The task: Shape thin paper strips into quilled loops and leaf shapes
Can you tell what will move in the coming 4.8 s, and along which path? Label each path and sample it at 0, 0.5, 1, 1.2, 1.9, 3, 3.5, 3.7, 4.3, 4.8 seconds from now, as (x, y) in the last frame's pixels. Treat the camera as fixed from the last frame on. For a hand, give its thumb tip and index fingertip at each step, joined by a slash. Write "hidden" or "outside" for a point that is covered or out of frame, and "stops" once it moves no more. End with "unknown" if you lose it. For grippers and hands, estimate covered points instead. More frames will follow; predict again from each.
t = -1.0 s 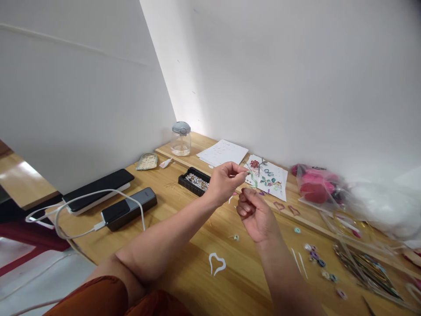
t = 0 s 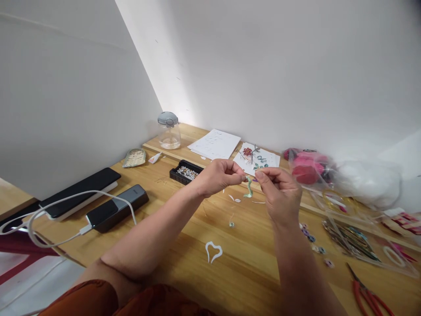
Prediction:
light green wavy paper strip: (249, 187) (252, 183) (238, 169) (244, 183) (246, 170) (248, 177) (240, 171) (247, 191) (245, 170) (242, 183)
left hand: (248, 178)/(243, 178) (248, 172)/(244, 174) (234, 162)/(233, 163) (242, 174)/(239, 175) (240, 162)/(236, 164) (244, 167)/(239, 168) (235, 167)/(235, 167) (245, 182)/(243, 183) (240, 163)/(236, 164) (241, 176)/(240, 178)
right hand: (257, 172)/(258, 173) (247, 174)/(249, 176) (238, 178)/(239, 182) (249, 175)/(251, 177) (239, 177)/(242, 182) (243, 176)/(245, 178) (240, 178)/(243, 181) (253, 173)/(256, 174) (239, 177)/(242, 183) (249, 175)/(251, 177)

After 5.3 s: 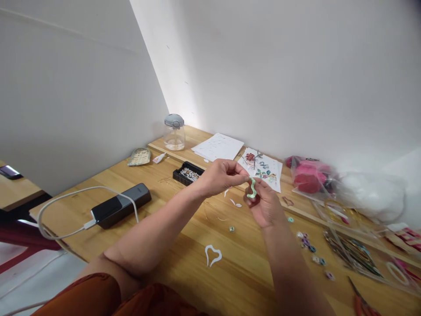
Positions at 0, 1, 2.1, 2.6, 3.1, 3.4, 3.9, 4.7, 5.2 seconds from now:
light green wavy paper strip: (253, 188) (252, 198) (247, 194) (250, 179) (245, 173) (249, 191) (252, 187) (246, 188) (253, 194)
left hand: (251, 178)/(245, 179) (250, 188)/(249, 189) (245, 186)/(245, 188) (246, 169)/(241, 171) (238, 167)/(239, 167) (247, 182)/(244, 183) (250, 177)/(245, 178) (244, 180)/(243, 182) (252, 185)/(248, 185)

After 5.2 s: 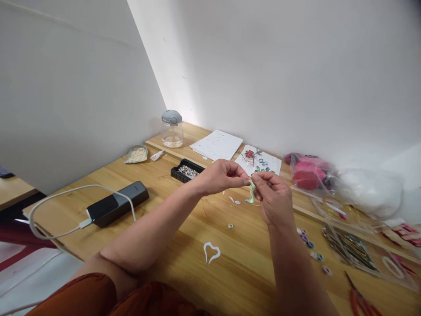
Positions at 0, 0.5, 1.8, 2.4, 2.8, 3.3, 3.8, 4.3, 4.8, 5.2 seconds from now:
light green wavy paper strip: (252, 191) (248, 171) (258, 186) (257, 186) (259, 189) (257, 183) (246, 169) (254, 194) (251, 179) (244, 167)
left hand: (251, 182)/(247, 183) (244, 164)/(240, 166) (257, 176)/(256, 179) (258, 180)/(253, 179) (258, 182)/(252, 182) (254, 173)/(249, 175) (240, 161)/(236, 163) (252, 183)/(246, 182) (246, 169)/(241, 169) (239, 159)/(234, 161)
right hand: (253, 175)/(254, 176) (241, 178)/(243, 183) (263, 173)/(265, 175) (262, 173)/(264, 175) (261, 173)/(263, 176) (253, 176)/(254, 181) (239, 181)/(241, 187) (263, 173)/(264, 174) (245, 181)/(246, 182) (239, 180)/(240, 185)

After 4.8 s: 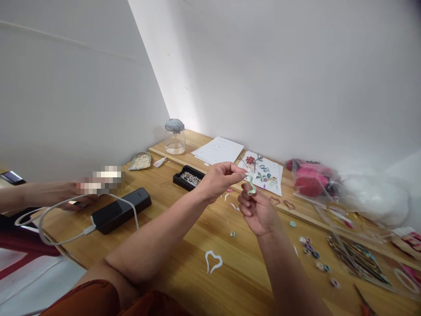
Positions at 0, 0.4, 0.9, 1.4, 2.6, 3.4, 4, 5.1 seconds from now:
light green wavy paper strip: (251, 185) (245, 174) (253, 200) (253, 187) (258, 200) (244, 174) (258, 198) (252, 188)
left hand: (247, 175)/(242, 176) (240, 166)/(235, 167) (252, 190)/(246, 189) (250, 177)/(245, 178) (255, 190)/(250, 190) (239, 166)/(235, 168) (255, 188)/(250, 188) (249, 178)/(243, 178)
right hand: (246, 187)/(247, 189) (240, 187)/(241, 191) (266, 180)/(266, 180) (250, 184)/(251, 184) (260, 179)/(261, 182) (244, 187)/(244, 192) (262, 179)/(263, 182) (264, 182)/(267, 183)

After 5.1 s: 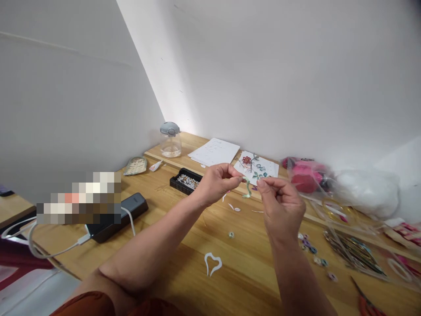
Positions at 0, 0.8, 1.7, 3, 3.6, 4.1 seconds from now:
light green wavy paper strip: (248, 188) (248, 181) (245, 176) (254, 190) (242, 173) (246, 177)
left hand: (245, 178)/(238, 178) (242, 171)/(236, 173) (239, 170)/(234, 171) (248, 179)/(243, 181) (237, 167)/(234, 169) (242, 172)/(239, 173)
right hand: (259, 181)/(262, 182) (238, 186)/(240, 190) (252, 185)/(254, 186) (250, 181)/(250, 184) (236, 186)/(236, 192) (240, 193)/(235, 191)

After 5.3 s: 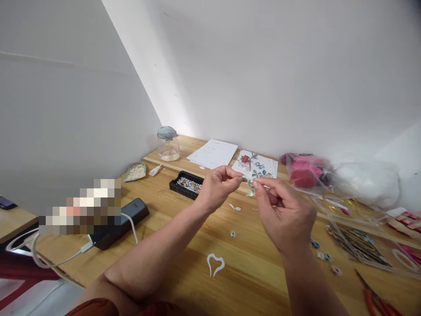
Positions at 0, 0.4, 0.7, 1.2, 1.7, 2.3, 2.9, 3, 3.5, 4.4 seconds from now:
light green wavy paper strip: (250, 188) (255, 196) (255, 192) (242, 174) (248, 184) (254, 192) (238, 172) (238, 172) (255, 196) (240, 174)
left hand: (245, 177)/(239, 178) (253, 186)/(247, 187) (250, 182)/(245, 184) (235, 168)/(231, 171) (241, 176)/(238, 177) (250, 182)/(244, 184) (232, 167)/(230, 169) (232, 167)/(231, 170) (251, 186)/(245, 186) (233, 167)/(230, 169)
right hand: (259, 187)/(255, 184) (264, 178)/(262, 177) (252, 178)/(252, 179) (230, 187)/(229, 190) (259, 181)/(260, 182) (254, 176)/(255, 180) (233, 187)/(234, 193) (237, 187)/(238, 192) (265, 176)/(265, 178) (236, 187)/(237, 193)

